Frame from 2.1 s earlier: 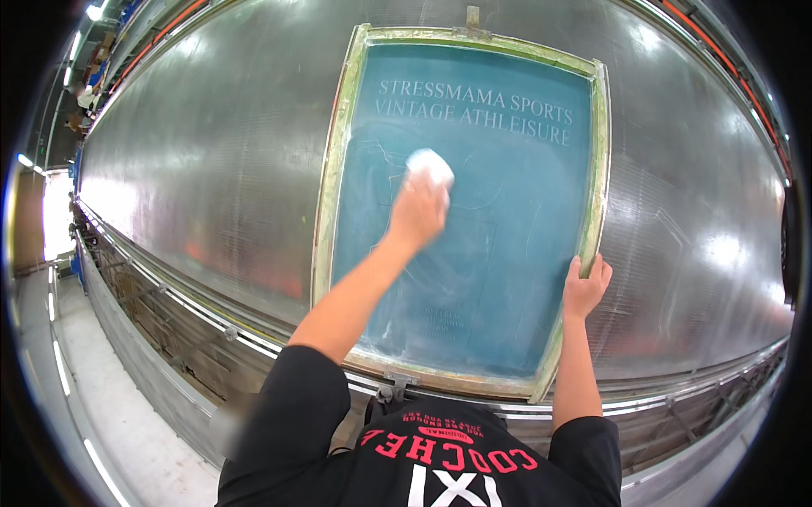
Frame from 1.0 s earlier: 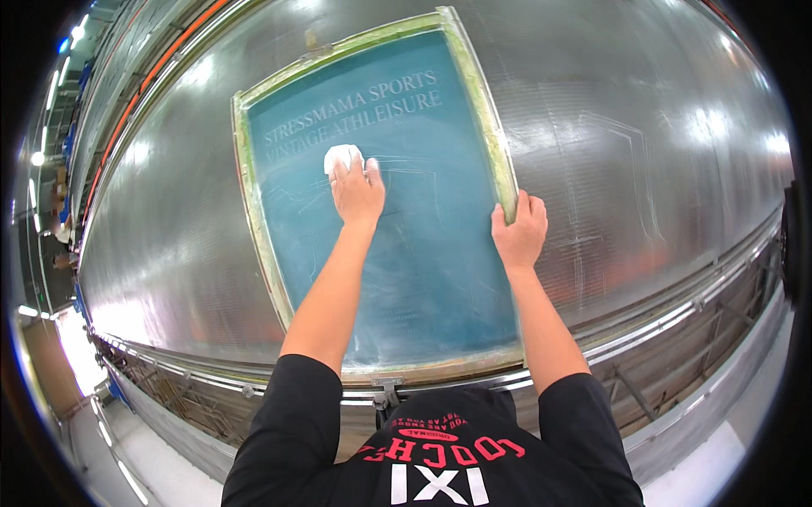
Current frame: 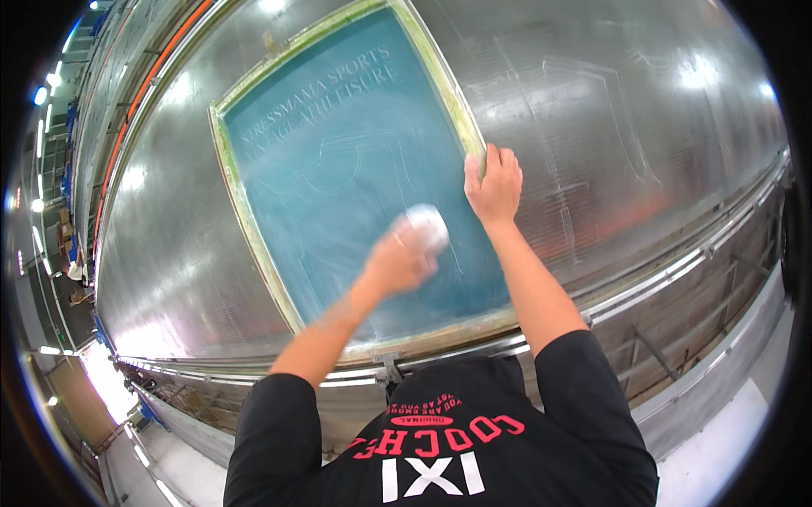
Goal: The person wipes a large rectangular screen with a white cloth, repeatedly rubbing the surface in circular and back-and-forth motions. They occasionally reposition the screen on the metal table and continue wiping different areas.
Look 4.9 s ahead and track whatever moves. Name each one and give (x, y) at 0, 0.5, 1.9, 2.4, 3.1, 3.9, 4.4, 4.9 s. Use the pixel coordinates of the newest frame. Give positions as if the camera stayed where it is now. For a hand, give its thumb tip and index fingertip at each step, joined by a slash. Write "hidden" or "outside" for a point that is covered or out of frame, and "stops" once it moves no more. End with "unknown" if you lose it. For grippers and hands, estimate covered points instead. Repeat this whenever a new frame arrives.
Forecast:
teal printing screen with frame: (358, 181) (366, 186) (381, 169) (339, 176) (315, 218) (305, 211) (300, 210) (293, 213)
white wadded cloth: (426, 228) (456, 285) (327, 374) (292, 367) (285, 348) (242, 234) (223, 210) (244, 195)
left hand: (434, 260)/(442, 234) (452, 314)/(468, 297) (321, 385)/(313, 366) (282, 375)/(280, 358) (293, 360)/(289, 351) (256, 237)/(248, 226) (236, 214)/(230, 206) (268, 203)/(260, 189)
right hand: (469, 158)/(486, 150) (465, 158)/(482, 153) (501, 121)/(517, 103) (459, 118)/(474, 101) (401, 163)/(422, 142) (399, 173)/(419, 153) (401, 181)/(419, 162) (393, 182)/(409, 163)

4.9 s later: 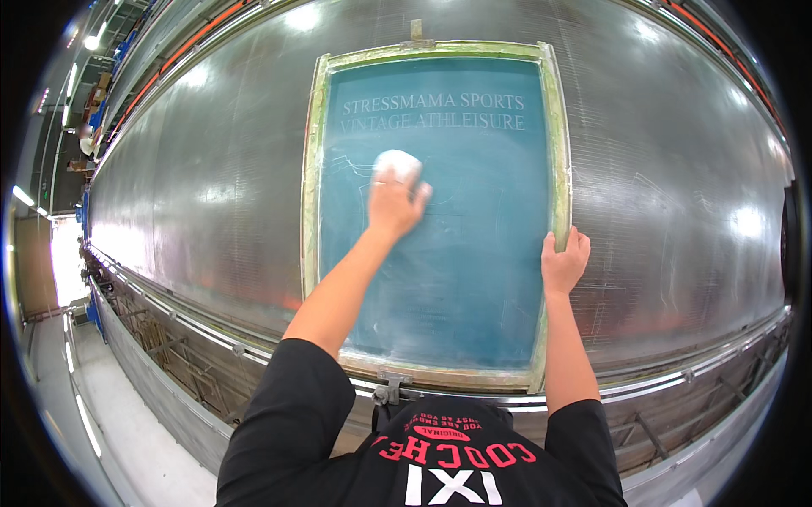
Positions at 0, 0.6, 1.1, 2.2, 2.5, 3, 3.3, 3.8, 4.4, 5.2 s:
teal printing screen with frame: (436, 212) (439, 202) (442, 204) (457, 210) (450, 218) (439, 218) (438, 211) (459, 208) (307, 203) (297, 211)
white wadded cloth: (397, 167) (481, 195) (506, 260) (481, 297) (508, 335) (490, 332) (431, 341) (312, 361) (211, 314) (259, 224)
left hand: (425, 190)/(415, 171) (481, 210)/(484, 187) (505, 299)/(519, 273) (473, 332)/(490, 311) (503, 352)/(519, 336) (480, 344)/(498, 335) (429, 348)/(430, 331) (299, 361)/(301, 343) (208, 318)/(207, 305) (262, 236)/(261, 221)
right hand: (552, 235)/(570, 227) (547, 236)/(565, 227) (545, 234)/(564, 226) (543, 232)/(559, 228) (545, 228)/(557, 229) (543, 225)/(562, 222) (560, 221)/(576, 207) (583, 215)/(594, 204) (382, 206)/(405, 194) (378, 222)/(395, 211)

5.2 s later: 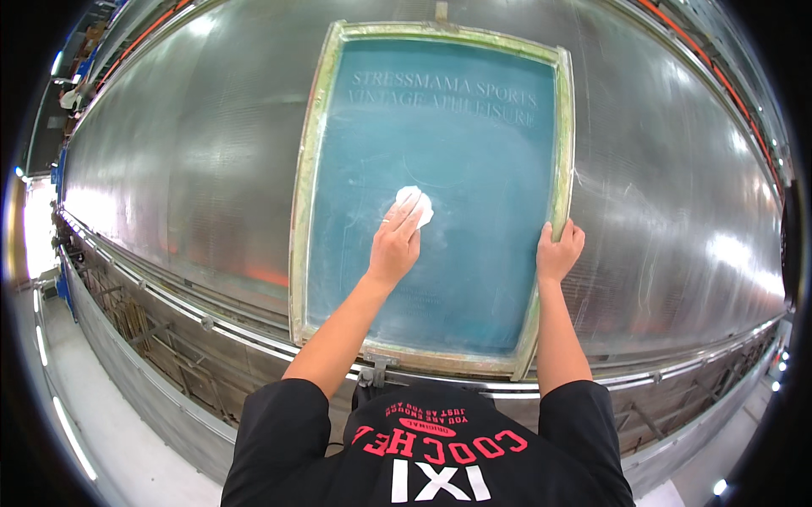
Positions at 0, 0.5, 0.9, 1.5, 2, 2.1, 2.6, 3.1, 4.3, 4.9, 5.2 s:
teal printing screen with frame: (434, 193) (436, 195) (440, 192) (431, 191) (440, 183) (448, 179) (454, 184) (453, 190) (443, 196) (370, 166) (308, 161)
white wadded cloth: (414, 205) (384, 224) (448, 227) (352, 150) (461, 137) (503, 183) (491, 136) (463, 179) (316, 380) (234, 374) (185, 329)
left hand: (414, 221)/(422, 201) (384, 248)/(394, 227) (444, 250)/(450, 224) (380, 170)/(368, 147) (484, 171)/(488, 148) (497, 191)/(504, 176) (497, 171)/(505, 153) (471, 234)/(482, 210) (313, 384)/(305, 365) (224, 383)/(225, 371) (177, 337)/(179, 324)
right hand: (549, 226)/(567, 219) (549, 220)/(567, 214) (551, 224)/(569, 217) (547, 226)/(566, 218) (543, 224)/(562, 217) (546, 221)/(561, 216) (553, 220)/(559, 215) (550, 216)/(558, 213) (562, 207)/(576, 199) (515, 175)/(529, 160) (427, 161)/(443, 146)

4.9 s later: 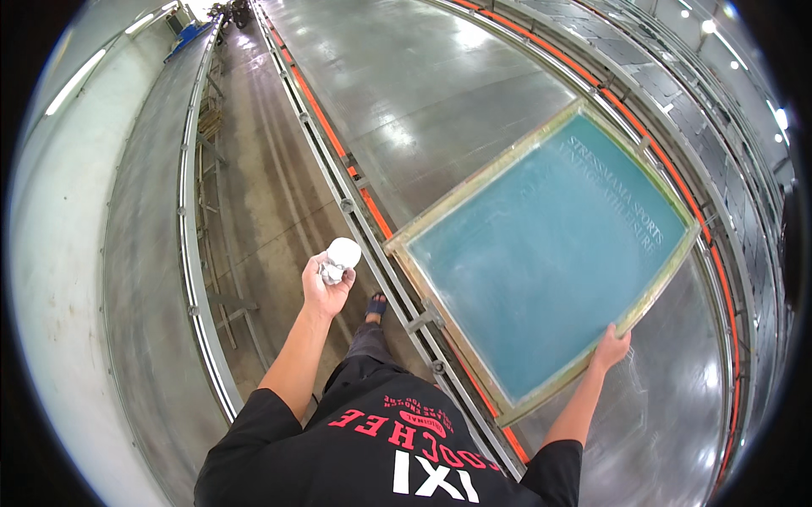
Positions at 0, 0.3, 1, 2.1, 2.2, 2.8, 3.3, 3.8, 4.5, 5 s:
teal printing screen with frame: (548, 253) (515, 212) (513, 208) (522, 200) (522, 196) (532, 188) (529, 190) (530, 189) (520, 200) (519, 212)
white wadded cloth: (339, 259) (335, 187) (427, 193) (533, 173) (528, 148) (574, 203) (555, 194) (573, 199) (511, 266) (419, 183)
left hand: (321, 254)/(333, 248) (321, 182)/(333, 178) (422, 203)/(437, 195) (517, 155)/(529, 150) (524, 164)/(537, 159) (560, 221)/(571, 221) (538, 210)/(553, 213) (558, 218)/(570, 220) (500, 270)/(518, 274) (417, 189)/(427, 181)
right hand: (613, 327)/(622, 326) (585, 281)/(595, 282) (578, 285)/(592, 293) (572, 281)/(587, 288) (572, 279)/(586, 285) (576, 271)/(585, 278) (576, 268)/(585, 277) (578, 268)/(586, 276) (582, 276)/(589, 286) (579, 284)/(593, 287)

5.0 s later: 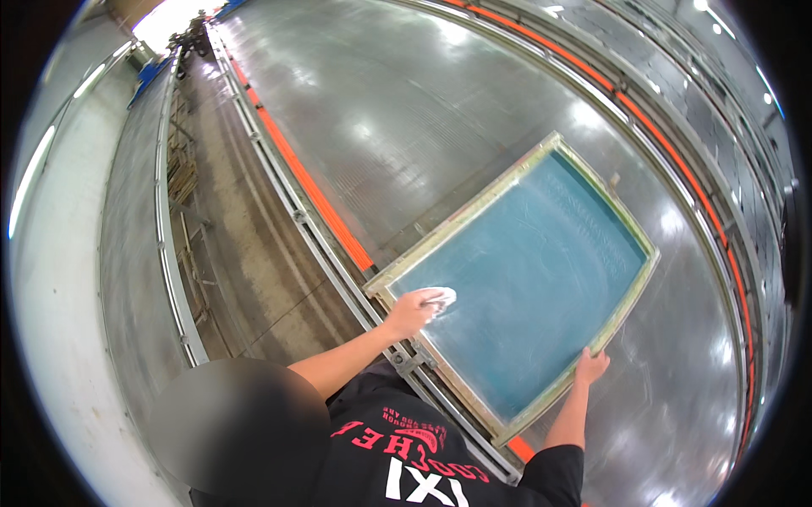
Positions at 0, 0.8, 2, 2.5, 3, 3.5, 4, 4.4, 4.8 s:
teal printing screen with frame: (527, 281) (510, 240) (439, 187) (445, 188) (444, 172) (446, 166) (444, 168) (440, 175) (436, 174)
white wadded cloth: (439, 299) (321, 223) (347, 173) (434, 157) (472, 168) (489, 165) (478, 165) (413, 255) (432, 189)
left hand: (438, 308)/(445, 294) (319, 226)/(326, 214) (343, 178)/(352, 170) (427, 147)/(436, 144) (462, 165)/(474, 163) (475, 186)/(486, 184) (463, 181)/(477, 180) (399, 257)/(413, 264) (418, 203)/(431, 205)
right hand: (585, 350)/(598, 350) (588, 309)/(597, 310) (503, 245)/(518, 254) (497, 246)/(512, 254) (498, 234)/(509, 242) (498, 228)/(508, 236) (503, 226)/(510, 235) (505, 230)/(508, 239) (486, 232)/(503, 241)

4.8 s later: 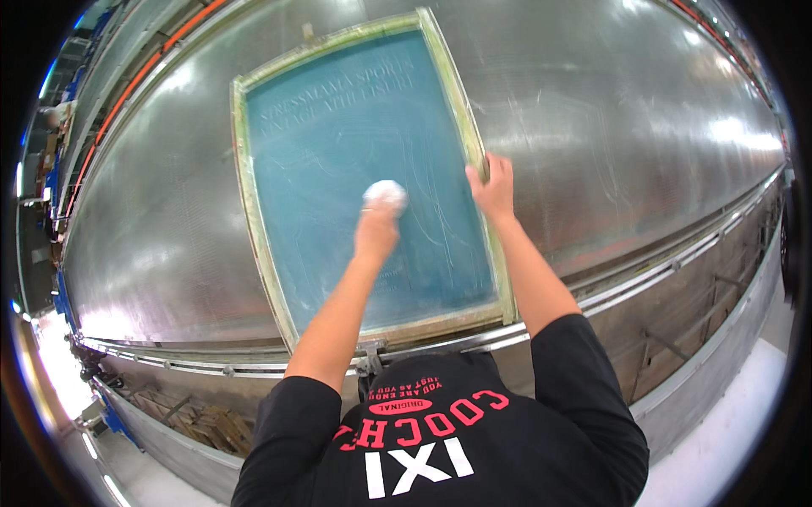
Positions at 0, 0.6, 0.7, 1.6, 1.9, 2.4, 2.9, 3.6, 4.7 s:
teal printing screen with frame: (368, 184) (382, 186) (382, 180) (285, 193) (236, 219) (241, 223) stops
white wadded cloth: (384, 198) (296, 368) (289, 393) (216, 375) (202, 364) (194, 343) (211, 256) (239, 253) (195, 206)
left hand: (395, 223)/(404, 209) (290, 372)/(282, 354) (283, 398)/(274, 383) (211, 383)/(210, 371) (196, 372)/(196, 360) (191, 349)/(187, 336) (217, 272)/(216, 260) (236, 270)/(239, 256) (209, 216)/(208, 204)
right hand: (472, 168)/(489, 155) (479, 201)/(493, 190) (485, 202)/(497, 193) (394, 194)/(412, 180) (311, 216)/(330, 203) (318, 222)/(330, 214) (322, 224)/(335, 211) (322, 229)/(334, 218) (320, 234)/(333, 222)

